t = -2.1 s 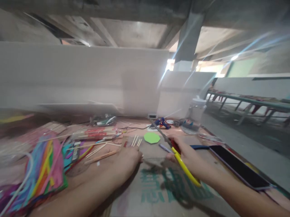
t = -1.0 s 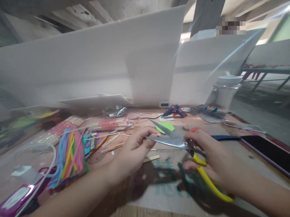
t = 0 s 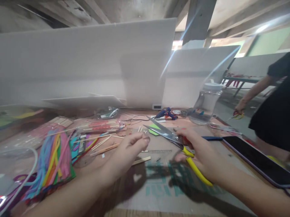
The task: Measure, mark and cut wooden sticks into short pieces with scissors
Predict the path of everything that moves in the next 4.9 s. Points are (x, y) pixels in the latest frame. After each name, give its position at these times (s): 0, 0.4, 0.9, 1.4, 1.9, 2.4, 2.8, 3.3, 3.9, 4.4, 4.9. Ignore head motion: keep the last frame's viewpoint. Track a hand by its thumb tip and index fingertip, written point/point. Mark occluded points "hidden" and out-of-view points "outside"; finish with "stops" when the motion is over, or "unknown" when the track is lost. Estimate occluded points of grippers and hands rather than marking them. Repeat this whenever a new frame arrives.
scissors with yellow and red handles: (180, 143) (173, 138) (173, 142) (169, 146) (169, 150) (170, 153) (169, 143) (177, 147) (174, 152) stops
thin wooden stick: hidden hidden hidden (142, 130) (142, 137) (141, 136) (141, 135) hidden hidden hidden hidden
left hand: (149, 138)/(142, 149) (146, 134)/(147, 151) (146, 136)/(140, 149) (147, 128)/(149, 125) (149, 125)/(146, 118) (149, 133)/(149, 141) (150, 138)/(138, 145) (150, 142)/(156, 144) (152, 146)/(158, 152) (151, 147)/(161, 154) (154, 148)/(164, 155)
right hand: (173, 153)/(175, 140) (173, 147)/(171, 133) (169, 149)/(169, 136) (171, 155)/(167, 141) (174, 151)/(168, 141) (178, 163)/(166, 147) (174, 153)/(168, 139) (170, 161)/(172, 144) (168, 164)/(171, 152) (168, 168)/(169, 147) (169, 168)/(171, 151)

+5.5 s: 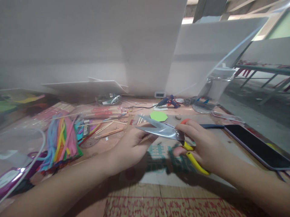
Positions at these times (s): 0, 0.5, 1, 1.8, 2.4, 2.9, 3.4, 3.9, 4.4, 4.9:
left hand: (160, 134)/(167, 137) (161, 132)/(170, 133) (157, 131)/(167, 134) (159, 131)/(166, 134) (155, 129)/(140, 135) (155, 127)/(139, 135) (154, 122)/(162, 129) (156, 129)/(168, 128) (156, 129)/(170, 133) (155, 128)/(163, 136)
right hand: (172, 147)/(173, 133) (173, 149)/(174, 133) (174, 151)/(176, 135) (172, 149)/(174, 135) (172, 144)/(175, 129) (171, 143)/(173, 129) (170, 141)/(173, 129) (169, 145)/(172, 131) (171, 147)/(172, 130) (171, 147)/(174, 134)

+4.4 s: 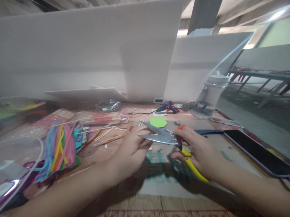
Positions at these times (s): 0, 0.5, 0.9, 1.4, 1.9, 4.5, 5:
left hand: (155, 136)/(169, 141) (154, 136)/(162, 144) (158, 138)/(168, 136) (158, 139)/(170, 137) (156, 136)/(167, 138) (152, 129)/(159, 132) (154, 132)/(163, 131)
right hand: (171, 154)/(171, 137) (171, 154)/(173, 141) (171, 156)/(172, 139) (172, 156)/(174, 144) (170, 156)/(172, 137) unknown

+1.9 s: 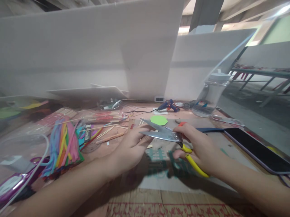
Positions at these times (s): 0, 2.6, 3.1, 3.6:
left hand: (157, 133)/(168, 134) (153, 126)/(160, 129) (155, 129)/(163, 128) (155, 135)/(163, 135)

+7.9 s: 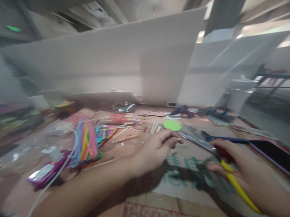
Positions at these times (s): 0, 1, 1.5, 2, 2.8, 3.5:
scissors with yellow and red handles: (214, 152) (208, 162) (211, 165) (211, 164) (215, 159) (214, 161)
thin wooden stick: hidden hidden (183, 152) hidden hidden (182, 145)
left hand: (178, 139)/(182, 146) (177, 151)/(186, 155) (177, 152)/(186, 157) (179, 153)/(186, 158) (181, 153)/(171, 155) (183, 145)/(187, 147)
right hand: (209, 161)/(210, 149) (201, 174)/(202, 158) (204, 178)/(203, 158) (204, 176)/(203, 160) (206, 170)/(207, 154) (206, 175)/(207, 153)

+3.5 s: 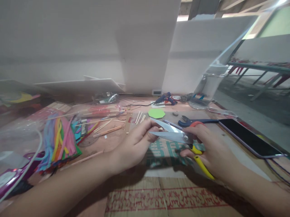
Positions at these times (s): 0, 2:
scissors with yellow and red handles: (188, 139) (188, 132)
left hand: (160, 129)/(164, 130) (152, 118)/(156, 126)
right hand: (181, 152)/(183, 134) (186, 140)/(186, 132)

